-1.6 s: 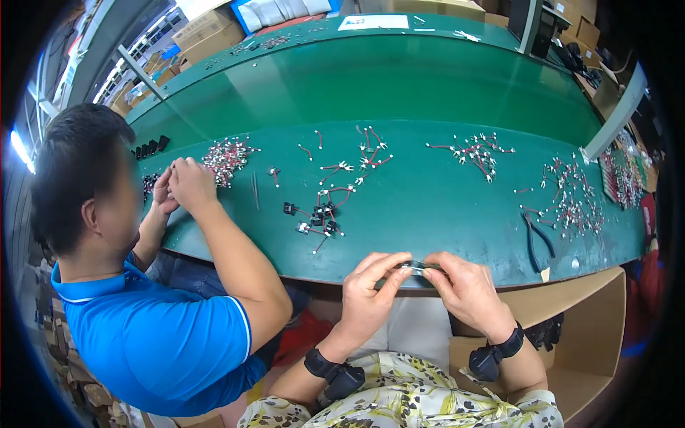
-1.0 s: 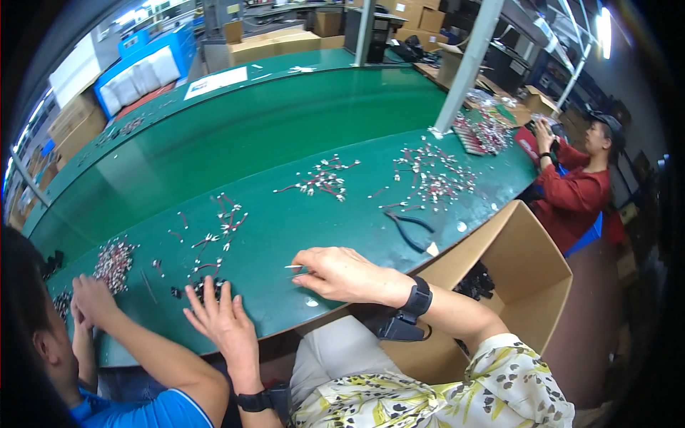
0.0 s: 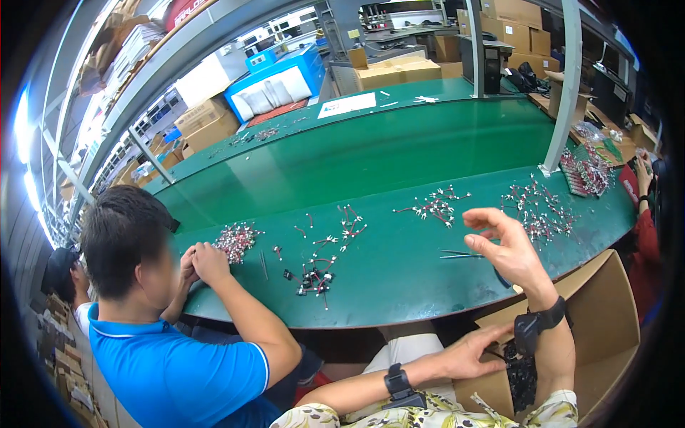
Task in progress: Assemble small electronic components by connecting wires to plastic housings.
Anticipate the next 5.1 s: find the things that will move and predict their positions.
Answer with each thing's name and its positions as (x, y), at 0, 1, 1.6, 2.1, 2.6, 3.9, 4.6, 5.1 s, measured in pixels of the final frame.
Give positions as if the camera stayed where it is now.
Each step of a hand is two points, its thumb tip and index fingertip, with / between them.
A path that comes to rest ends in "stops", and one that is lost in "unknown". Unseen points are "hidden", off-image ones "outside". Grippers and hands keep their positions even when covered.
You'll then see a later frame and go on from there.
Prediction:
handful of black plastic housings: hidden hidden hidden hidden hidden (437, 257) (399, 256) (393, 260)
left hand: (501, 361)/(514, 323) (447, 396)/(448, 392) (455, 406)/(464, 401) (470, 410)/(484, 407) (474, 406)/(483, 405) (420, 310)/(397, 275) (398, 277)/(390, 264) (379, 274)/(385, 266)
right hand: (468, 243)/(467, 220) (558, 316)/(556, 315) (469, 373)/(492, 350) (468, 381)/(484, 358) (470, 371)/(477, 358) (440, 231)/(440, 228) (421, 252)/(429, 227) (404, 275)/(386, 257)

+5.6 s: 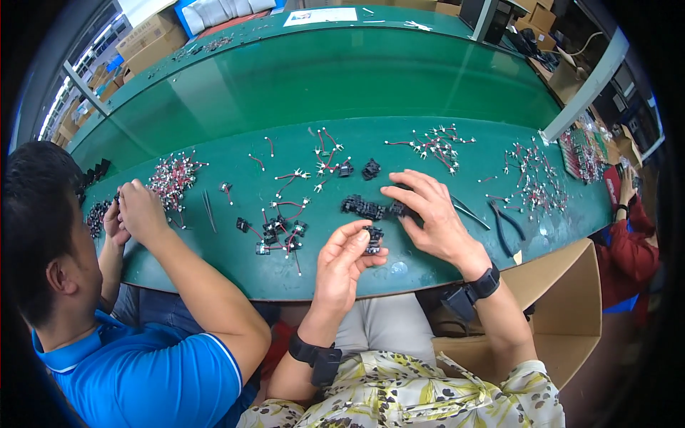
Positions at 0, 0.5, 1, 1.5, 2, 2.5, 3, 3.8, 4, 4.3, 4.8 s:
black plastic housing: (371, 244) (379, 239) (380, 244) (374, 249) (368, 249) (376, 256) (374, 252) (384, 253) (384, 253) (388, 254) (392, 257)
black plastic housing: (375, 233) (385, 233) (386, 240) (398, 234) (386, 249) (389, 256) (389, 252) (398, 252) (399, 251) (405, 250) (401, 255)
left hand: (363, 234)/(368, 222) (363, 232)/(375, 231) (365, 242)/(375, 225) (355, 248)/(373, 231) (356, 248)/(364, 233) (365, 250)/(376, 240) (371, 256)/(371, 234) (369, 252)/(378, 236) (370, 253)/(380, 237) stops
right hand: (405, 220)/(389, 195) (388, 255)/(385, 222) (387, 259)/(381, 228) (397, 254)/(390, 221) (393, 263)/(383, 237) (392, 271)/(384, 244) (392, 268)/(383, 239) (390, 271)/(384, 240) (394, 269)/(386, 241) (399, 266)/(393, 241) (392, 281)/(384, 246)

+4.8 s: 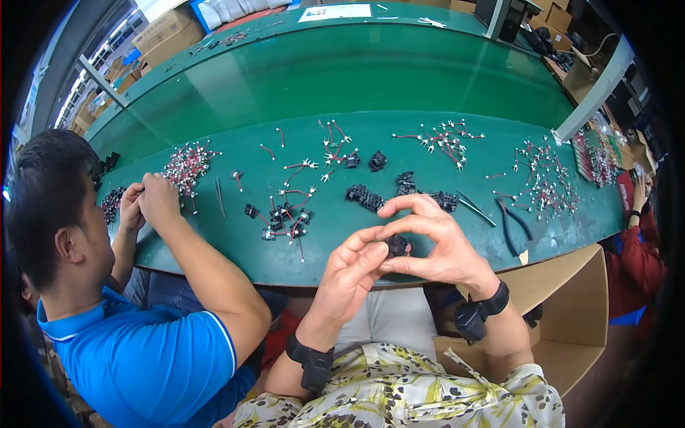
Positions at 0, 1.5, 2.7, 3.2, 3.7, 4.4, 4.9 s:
black plastic housing: (391, 247) (384, 251) (371, 243) (368, 243) (368, 245) (371, 242) (376, 247)
black plastic housing: (399, 245) (396, 249) (384, 241) (390, 241) (381, 243) (381, 241) (383, 247)
left hand: (374, 242)/(385, 225) (371, 253)/(383, 232) (374, 257)/(360, 227) (360, 257)/(353, 226) (371, 261)/(357, 232) (371, 257)/(360, 226) (369, 257)/(370, 230)
right hand: (389, 271)/(383, 235) (404, 260)/(392, 241) (391, 255)/(388, 233) (396, 254)/(392, 230) (386, 257)/(386, 236) (387, 256)/(383, 236) (391, 261)/(380, 236)

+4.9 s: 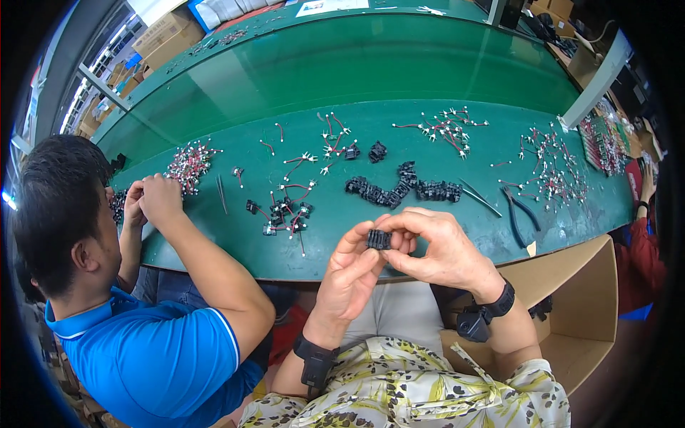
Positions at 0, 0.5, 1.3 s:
black plastic housing: (376, 240) (379, 257) (354, 282)
black plastic housing: (383, 240) (378, 243) (369, 247)
left hand: (368, 251)/(369, 222) (372, 258)/(375, 227) (353, 293)/(366, 276)
right hand: (391, 255)/(380, 229) (405, 256)/(384, 232) (345, 219)/(343, 211)

